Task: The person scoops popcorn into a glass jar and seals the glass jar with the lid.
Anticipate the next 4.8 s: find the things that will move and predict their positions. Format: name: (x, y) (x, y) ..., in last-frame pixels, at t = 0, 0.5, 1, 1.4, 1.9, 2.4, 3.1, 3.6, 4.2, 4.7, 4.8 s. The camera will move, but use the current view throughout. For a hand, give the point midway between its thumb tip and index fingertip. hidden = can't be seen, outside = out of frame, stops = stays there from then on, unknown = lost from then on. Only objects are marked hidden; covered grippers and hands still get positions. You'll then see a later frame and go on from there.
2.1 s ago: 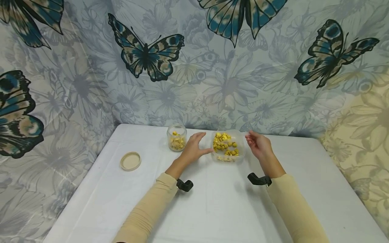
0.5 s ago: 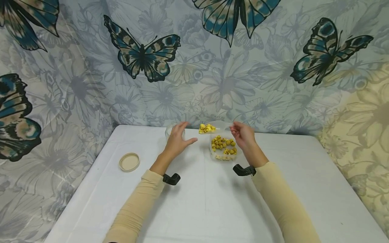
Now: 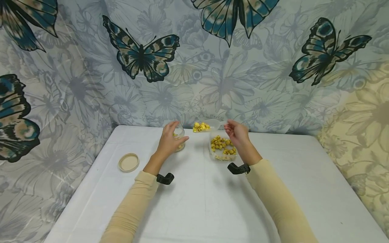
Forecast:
translucent plastic scoop: (208, 125) (201, 124) (194, 123) stops
left hand: (189, 129) (181, 128) (177, 132) stops
right hand: (234, 120) (226, 117) (217, 117) (215, 118) (213, 115) (209, 109) (208, 107) (209, 108) stops

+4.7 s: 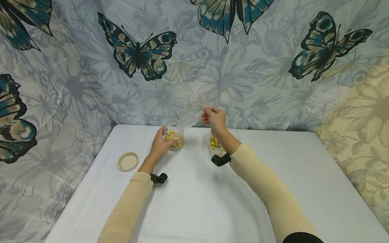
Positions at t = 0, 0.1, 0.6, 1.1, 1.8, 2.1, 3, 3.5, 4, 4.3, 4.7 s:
translucent plastic scoop: (190, 120) (190, 120) (192, 119) (199, 119) (209, 118) (214, 118) (227, 122) (232, 128) (234, 131) stops
left hand: (176, 132) (176, 132) (176, 132) (177, 131) (176, 128) (178, 126) (193, 126) (204, 132) (211, 136) (214, 139) (218, 143)
right hand: (209, 108) (209, 109) (212, 109) (221, 108) (232, 107) (238, 108) (252, 114) (258, 122) stops

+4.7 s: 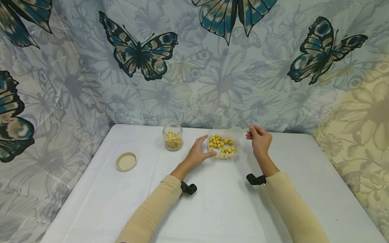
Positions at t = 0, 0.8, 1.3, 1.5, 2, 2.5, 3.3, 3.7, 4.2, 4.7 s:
translucent plastic scoop: (233, 134) (229, 139) (228, 144) (228, 145) (230, 144) (228, 146) (225, 142) stops
right hand: (256, 126) (247, 133) (247, 139) (247, 140) (250, 137) (247, 141) (248, 141) (251, 140) (248, 139) (248, 139)

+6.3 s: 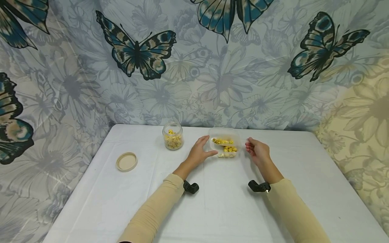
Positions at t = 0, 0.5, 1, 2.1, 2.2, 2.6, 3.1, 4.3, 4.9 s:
translucent plastic scoop: (229, 141) (228, 141) (229, 141) (227, 137) (226, 136) (224, 134) (220, 131) (205, 123) (198, 122)
right hand: (254, 138) (255, 138) (255, 137) (252, 132) (251, 131) (249, 128) (245, 126) (231, 119) (221, 117)

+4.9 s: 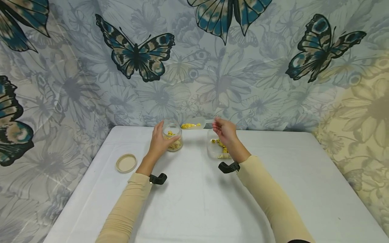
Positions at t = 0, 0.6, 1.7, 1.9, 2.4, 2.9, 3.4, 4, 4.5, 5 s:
translucent plastic scoop: (197, 124) (191, 123) (193, 118) (196, 117) (203, 117) (216, 124) (224, 135) (223, 142) stops
right hand: (220, 118) (213, 117) (216, 108) (220, 107) (229, 110) (243, 119) (253, 129) (250, 136) (248, 139) (254, 137)

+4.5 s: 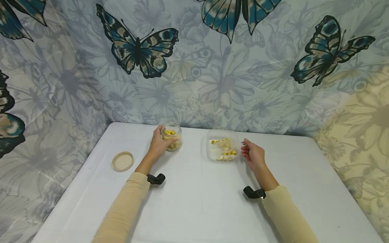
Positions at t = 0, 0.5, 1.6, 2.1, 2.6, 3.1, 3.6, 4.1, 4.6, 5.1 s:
right hand: (249, 141) (256, 139) (233, 125) (216, 126) (199, 129) (188, 129) (182, 130) stops

